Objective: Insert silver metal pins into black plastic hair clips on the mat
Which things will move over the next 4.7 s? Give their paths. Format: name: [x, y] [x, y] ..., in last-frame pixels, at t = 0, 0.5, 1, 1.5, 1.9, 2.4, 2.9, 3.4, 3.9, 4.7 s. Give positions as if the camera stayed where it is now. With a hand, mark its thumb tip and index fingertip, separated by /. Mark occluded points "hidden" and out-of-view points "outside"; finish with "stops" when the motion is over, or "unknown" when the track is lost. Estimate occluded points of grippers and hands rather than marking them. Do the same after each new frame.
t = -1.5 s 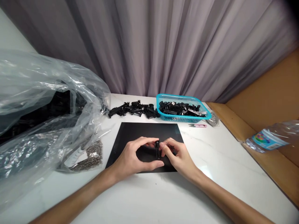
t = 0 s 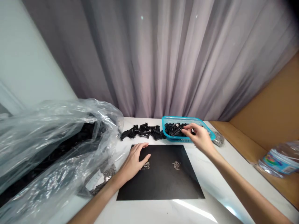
black plastic hair clip: [180, 129] [181, 120] [181, 120] hidden hidden hidden hidden hidden hidden hidden
small black plastic clip lever: hidden hidden [157, 130] [181, 152] [179, 150] [177, 150] [175, 150] [178, 149] [177, 150] [176, 152]
pile of black plastic clip parts: [143, 132] [143, 132] [143, 132] [146, 130] [147, 132] [145, 133] [143, 135] [143, 135] [149, 135] [150, 137]
left hand: [149, 154]/[149, 146] [138, 148]/[138, 143] [139, 145]/[131, 134] [141, 127]/[136, 124] [143, 136]/[140, 132] unknown
right hand: [183, 128]/[185, 131] [157, 144]/[151, 138] [162, 142]/[155, 138] [183, 155]/[183, 156] [183, 153]/[182, 155] [180, 153]/[180, 156] stops

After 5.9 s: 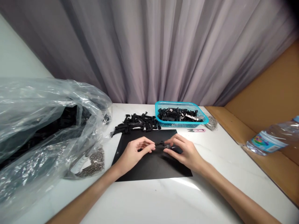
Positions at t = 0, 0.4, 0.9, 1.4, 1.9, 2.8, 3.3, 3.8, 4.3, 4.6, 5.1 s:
black plastic hair clip: [158, 144] [157, 146] [159, 151] [157, 153] [157, 158] [162, 158] [163, 160] [164, 162] stops
left hand: [155, 146]/[154, 146] [153, 143]/[155, 144] [158, 150]/[152, 153] [159, 154]/[161, 144] [163, 154]/[163, 150] [167, 174]/[165, 148] [168, 174]/[165, 147] [169, 177]/[167, 150] [169, 178]/[166, 151] [168, 175]/[165, 151] [165, 175]/[165, 149]
right hand: [166, 151]/[165, 145] [176, 156]/[168, 152] [175, 150]/[174, 152] [173, 152]/[172, 152] [169, 153]/[167, 154] [170, 150]/[169, 151] [171, 153]/[169, 154] [169, 152]/[168, 153] [168, 154]/[166, 155] stops

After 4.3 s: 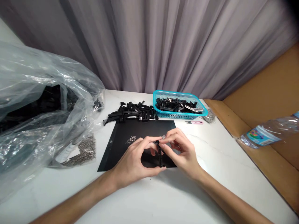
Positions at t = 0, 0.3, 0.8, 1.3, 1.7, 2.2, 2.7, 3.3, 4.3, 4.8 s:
thin silver metal tool: hidden hidden hidden [165, 158] [166, 155] [169, 147] [164, 151] hidden [167, 138] [167, 137]
left hand: [163, 169]/[161, 141] [162, 166]/[161, 141] [159, 166]/[161, 140] [159, 165]/[160, 142] [160, 165]/[160, 143] [162, 166]/[160, 144] [161, 164]/[161, 144] [161, 164]/[160, 143] [162, 164]/[162, 146] [163, 162]/[161, 148]

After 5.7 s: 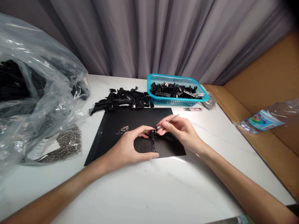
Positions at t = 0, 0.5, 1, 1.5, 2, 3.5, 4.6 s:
black plastic hair clip: [153, 141] [153, 140] [153, 141] [152, 142] [150, 141] [132, 119] [123, 114]
thin silver metal tool: [168, 121] [161, 126] [160, 128] [160, 128] [163, 125] [157, 112] [137, 151]
left hand: [159, 156]/[156, 133] [159, 155]/[155, 132] [160, 155]/[155, 133] [160, 156]/[156, 132] [154, 154]/[153, 129] [136, 130]/[136, 115] [131, 124]/[125, 106]
right hand: [164, 123]/[160, 126] [161, 126]/[161, 127] [158, 127]/[158, 129] [158, 129]/[157, 131] [159, 125]/[158, 132] [170, 120]/[159, 115] [132, 140]/[134, 143]

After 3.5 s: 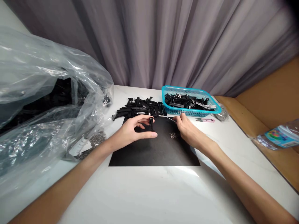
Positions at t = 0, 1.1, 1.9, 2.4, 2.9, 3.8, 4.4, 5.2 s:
black plastic hair clip: [152, 124] [144, 119] [149, 126] [158, 138] [159, 139] [157, 137] [159, 139] [161, 139]
thin silver metal tool: [171, 119] [154, 154] [168, 147] [172, 142] [170, 142] [168, 150] [173, 139] [174, 140]
left hand: [157, 135]/[154, 121] [151, 128]/[145, 113] [154, 137]/[150, 118] [161, 149]/[163, 128] [160, 148]/[164, 129] [158, 146]/[160, 127] [163, 151]/[164, 130] [162, 150]/[165, 130]
right hand: [184, 127]/[173, 122] [151, 144]/[152, 147] [161, 139]/[159, 140] [167, 140]/[163, 143] [164, 142]/[164, 148] [170, 146]/[166, 150] [168, 144]/[168, 145] [167, 147]/[166, 144]

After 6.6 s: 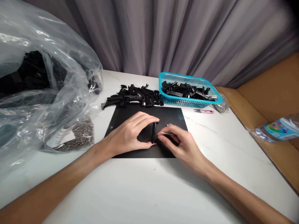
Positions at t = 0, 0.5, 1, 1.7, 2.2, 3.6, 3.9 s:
thin silver metal tool: [167, 134] [165, 145] [163, 140] [157, 154] [162, 156] [161, 143] [166, 130]
right hand: [161, 136]/[160, 137] [163, 143]/[158, 144] [163, 141]/[155, 139] [163, 148]/[150, 138] [163, 147]/[153, 141] [162, 141]/[157, 140] [155, 141]/[161, 136]

